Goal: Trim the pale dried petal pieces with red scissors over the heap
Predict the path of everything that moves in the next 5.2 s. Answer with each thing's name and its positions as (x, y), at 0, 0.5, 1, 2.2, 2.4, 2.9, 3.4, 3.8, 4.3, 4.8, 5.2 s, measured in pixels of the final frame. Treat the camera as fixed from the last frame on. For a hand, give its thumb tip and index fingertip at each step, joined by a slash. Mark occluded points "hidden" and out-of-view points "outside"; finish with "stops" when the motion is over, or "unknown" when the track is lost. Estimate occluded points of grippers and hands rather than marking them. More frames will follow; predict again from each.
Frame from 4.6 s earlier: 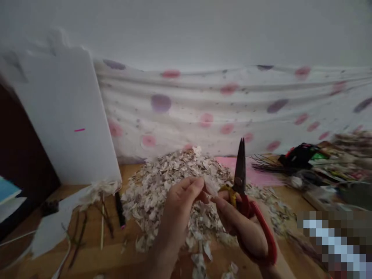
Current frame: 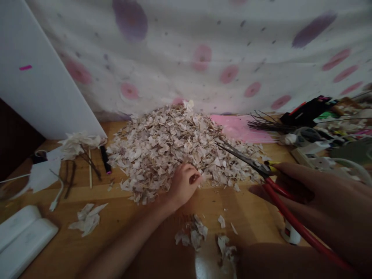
red-handled scissors: (267, 177) (262, 148) (258, 148) (224, 134) (223, 134) (219, 138) (220, 138) (229, 137) (225, 131) (224, 135) (223, 136)
pale dried petal piece: (199, 174) (195, 158) (195, 147) (181, 135) (180, 132) (178, 135) (182, 135) (186, 134) (181, 134) (182, 133) (184, 136)
left hand: (200, 177)/(201, 179) (189, 158)/(185, 162) (188, 142)/(184, 150) (174, 133)/(172, 129) (176, 132)/(166, 119) (176, 137)/(160, 112) (168, 140)/(173, 123) (177, 135)/(176, 125) (177, 140)/(183, 134) (171, 138)/(159, 118) (170, 136)/(163, 116)
right hand: (257, 185)/(286, 197) (224, 150)/(233, 150) (212, 147)/(221, 143) (186, 138)/(206, 143) (185, 140)/(204, 144) (178, 148)/(200, 148) (182, 145)/(202, 149) (186, 144)/(207, 149) (181, 140)/(204, 146) (183, 142)/(205, 148) (181, 146)/(201, 150)

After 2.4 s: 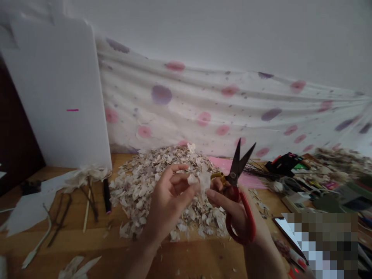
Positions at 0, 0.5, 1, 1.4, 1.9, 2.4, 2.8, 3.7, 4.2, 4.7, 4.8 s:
red-handled scissors: (234, 188) (233, 191) (233, 191) (239, 191) (238, 187) (237, 190) (235, 190) (236, 189) (242, 191) (237, 190) (238, 190)
pale dried petal piece: (202, 181) (200, 183) (202, 184) (206, 184) (205, 184) (204, 183) (206, 186) (209, 192) (203, 184) stops
left hand: (201, 182)/(189, 169) (199, 185)/(184, 162) (191, 187)/(196, 173) (200, 184)/(198, 175) (202, 190)/(207, 185) (196, 186)/(188, 169) (196, 185)/(191, 169) (204, 195)/(217, 186) (197, 182)/(189, 184) (200, 181)/(200, 180) (198, 179)/(201, 181)
right hand: (207, 189)/(219, 192) (202, 195)/(217, 196) (204, 193)/(218, 197) (207, 192)/(221, 197) (208, 191)/(220, 194) (207, 191)/(220, 196) (204, 194)/(217, 198) (211, 198)/(219, 204) (209, 191)/(221, 195) (207, 186)/(216, 193) (207, 187)/(217, 194)

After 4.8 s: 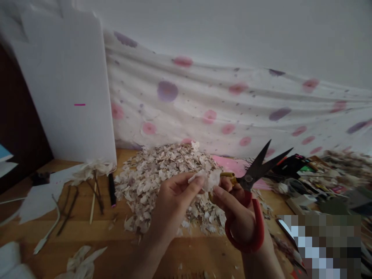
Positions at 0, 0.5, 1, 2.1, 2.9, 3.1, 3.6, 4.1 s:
red-handled scissors: (247, 189) (211, 199) (180, 209) (189, 212) (195, 205) (195, 204) (196, 206) (222, 192)
pale dried petal piece: (208, 181) (178, 161) (175, 161) (184, 168) (184, 170) (183, 170) (183, 170) (190, 183)
left hand: (206, 177)/(208, 179) (171, 163)/(170, 160) (168, 167)/(165, 166) (173, 173)/(170, 172) (181, 171)/(173, 171) (181, 170)/(172, 170) (178, 169)/(170, 169) (196, 182)/(185, 173)
right hand: (214, 185)/(224, 192) (207, 214)/(192, 195) (162, 222)/(172, 217) (165, 233)/(180, 224) (187, 230)/(191, 224) (186, 229)/(193, 226) (186, 229)/(198, 225) (215, 196)/(201, 200)

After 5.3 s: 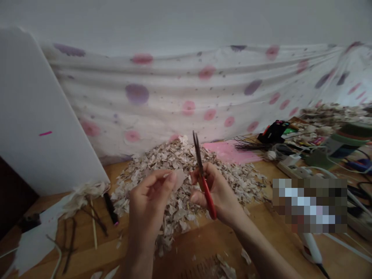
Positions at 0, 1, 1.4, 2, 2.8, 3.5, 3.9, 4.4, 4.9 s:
red-handled scissors: (202, 177) (181, 201) (182, 200) (182, 202) (184, 193) (178, 204) (180, 201) (201, 178) (203, 182)
pale dried petal piece: (178, 178) (161, 175) (167, 174) (160, 173) (154, 173) (166, 171) (163, 173) (185, 179) (183, 181)
left hand: (175, 173)/(172, 173) (160, 172)/(159, 176) (163, 175)/(163, 178) (159, 171)/(160, 177) (152, 168)/(152, 174) (164, 178)/(161, 175) (161, 175)/(160, 178) (180, 176)/(183, 175) (179, 173)/(182, 178)
right hand: (183, 202)/(197, 178) (173, 221)/(176, 209) (176, 228)/(175, 209) (173, 229)/(185, 213) (175, 219)/(183, 207) (179, 239)/(173, 215) (172, 226)/(181, 216) (181, 186)/(189, 195) (180, 190)/(187, 195)

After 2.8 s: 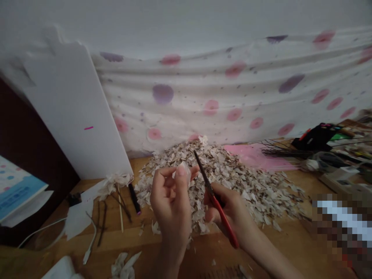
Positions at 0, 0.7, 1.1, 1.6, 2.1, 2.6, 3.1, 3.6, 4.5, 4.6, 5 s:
red-handled scissors: (212, 195) (206, 205) (208, 202) (232, 182) (233, 186) (240, 178) (236, 174) (241, 179) (216, 189) (211, 192) (205, 201)
pale dried petal piece: (184, 170) (194, 171) (192, 171) (214, 180) (212, 182) (211, 183) (214, 184) (208, 180) (190, 174) (187, 173) (179, 172)
left hand: (182, 166)/(182, 171) (192, 177)/(189, 174) (189, 174)/(188, 176) (210, 177)/(214, 176) (209, 173)/(212, 179) (212, 179)/(205, 166) (212, 180)/(209, 184) (208, 177)/(200, 183) (187, 173)/(194, 168) (184, 171)/(190, 166) (178, 169)/(180, 165)
right hand: (207, 220)/(208, 209) (215, 241)/(199, 215) (204, 226)/(206, 218) (211, 187)/(216, 198) (209, 191)/(214, 197) (217, 183)/(223, 193) (221, 183)/(223, 184) (208, 190)/(227, 187) (208, 210)/(207, 197) (205, 217)/(205, 203) (185, 223)/(209, 210)

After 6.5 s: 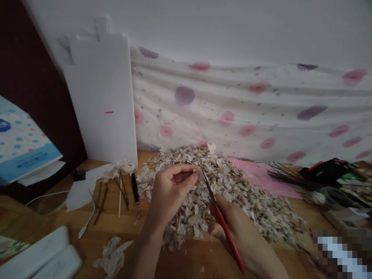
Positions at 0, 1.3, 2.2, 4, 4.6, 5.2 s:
red-handled scissors: (216, 206) (222, 206) (226, 207) (250, 196) (261, 192) (227, 205)
pale dried petal piece: (199, 174) (199, 178) (194, 179) (226, 196) (215, 179) (216, 178)
left hand: (201, 173)/(199, 168) (196, 174)/(190, 174) (197, 179)/(192, 178) (231, 197)/(227, 198) (219, 181)/(215, 175) (217, 180)/(215, 186)
right hand: (207, 225)/(215, 220) (207, 223)/(228, 221) (227, 222)/(235, 218) (224, 193)/(226, 203) (265, 211)/(226, 187) (228, 229)/(209, 205)

